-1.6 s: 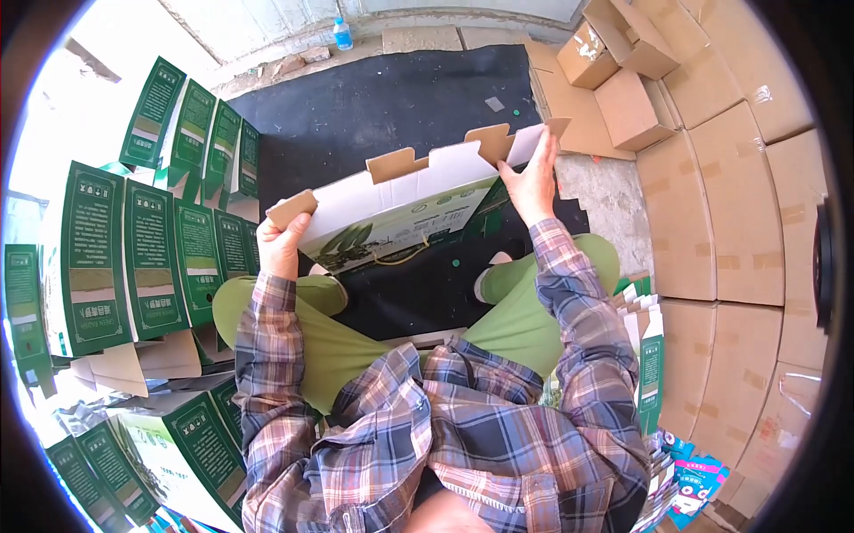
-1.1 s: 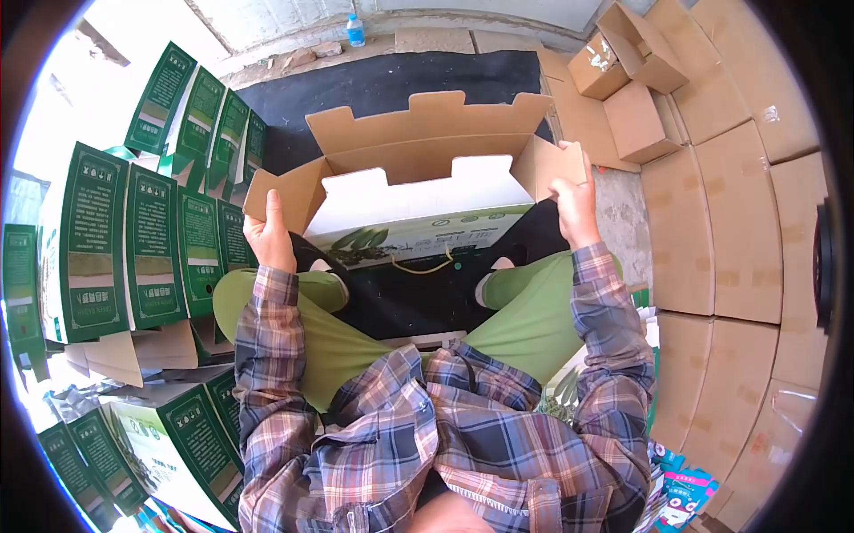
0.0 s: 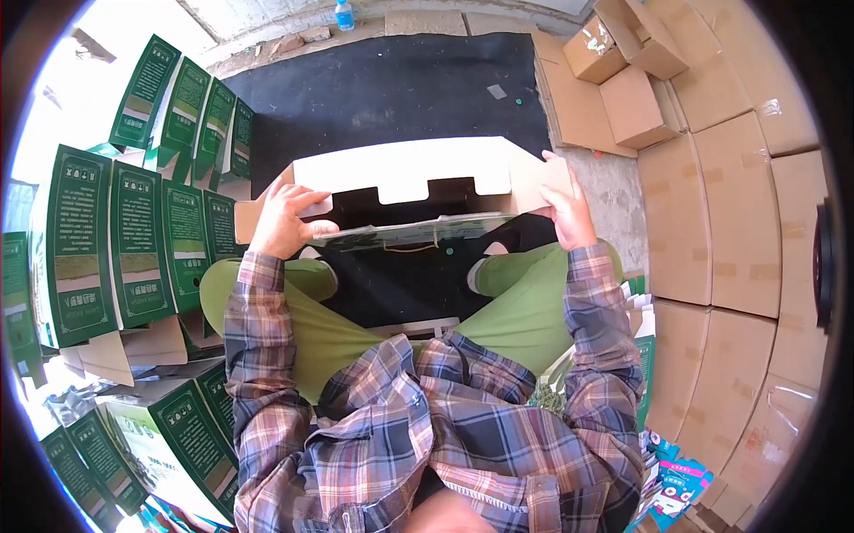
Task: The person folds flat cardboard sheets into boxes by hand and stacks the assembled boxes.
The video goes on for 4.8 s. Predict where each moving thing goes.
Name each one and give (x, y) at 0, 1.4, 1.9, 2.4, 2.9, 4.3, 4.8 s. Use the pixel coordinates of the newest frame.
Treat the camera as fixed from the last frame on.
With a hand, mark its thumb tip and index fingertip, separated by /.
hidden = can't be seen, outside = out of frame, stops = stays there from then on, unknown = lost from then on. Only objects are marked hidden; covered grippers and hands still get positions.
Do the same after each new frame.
green and white radish gift box: (407, 197) (395, 195) (397, 199) (404, 205) (403, 149) (401, 185) (401, 190)
left hand: (334, 228)/(325, 194) (329, 212)/(323, 178) (361, 243)/(356, 207) (281, 185)/(286, 184) (261, 179)/(280, 169) (320, 219)/(302, 186) (337, 224)/(325, 182)
right hand: (543, 187)/(543, 156) (480, 198)/(479, 168) (473, 233)/(469, 194) (513, 167)/(504, 179) (542, 147)/(524, 150) (495, 194)/(494, 176) (484, 172)/(481, 166)

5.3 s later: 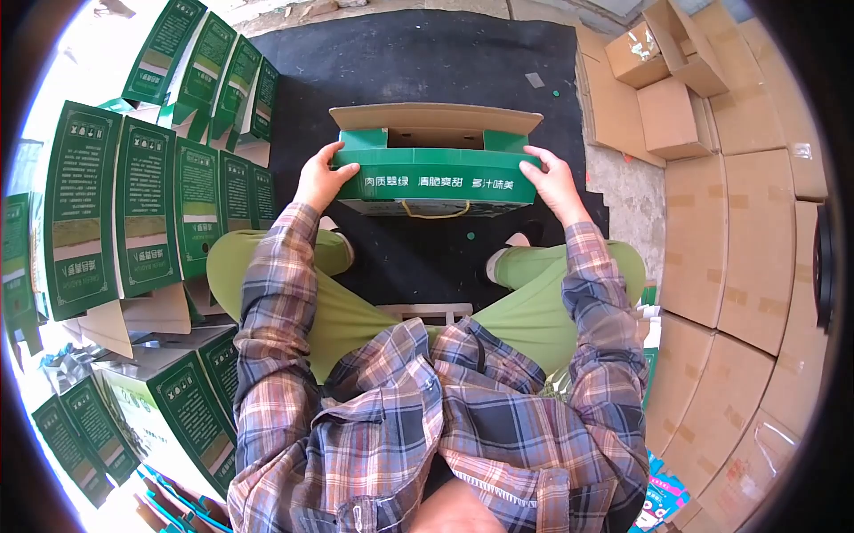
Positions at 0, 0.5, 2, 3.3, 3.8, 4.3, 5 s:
green and white radish gift box: (435, 167) (436, 165) (305, 101) (146, 447) (151, 484) stops
flat green and white box sheet: (558, 382) (558, 382) (558, 382) (558, 382) (558, 382) (592, 378) (597, 380)
left hand: (358, 171)/(345, 146) (380, 205)/(389, 155) (289, 192)/(249, 147) (160, 508)/(152, 499) (131, 437)/(115, 425) (342, 166)/(346, 151) (360, 195)/(368, 180)
right hand: (521, 165)/(524, 148) (509, 204)/(503, 159) (582, 139)/(587, 123) (538, 157)/(537, 139) (637, 184)/(637, 170) (558, 377)/(553, 379) (572, 374)/(567, 362)

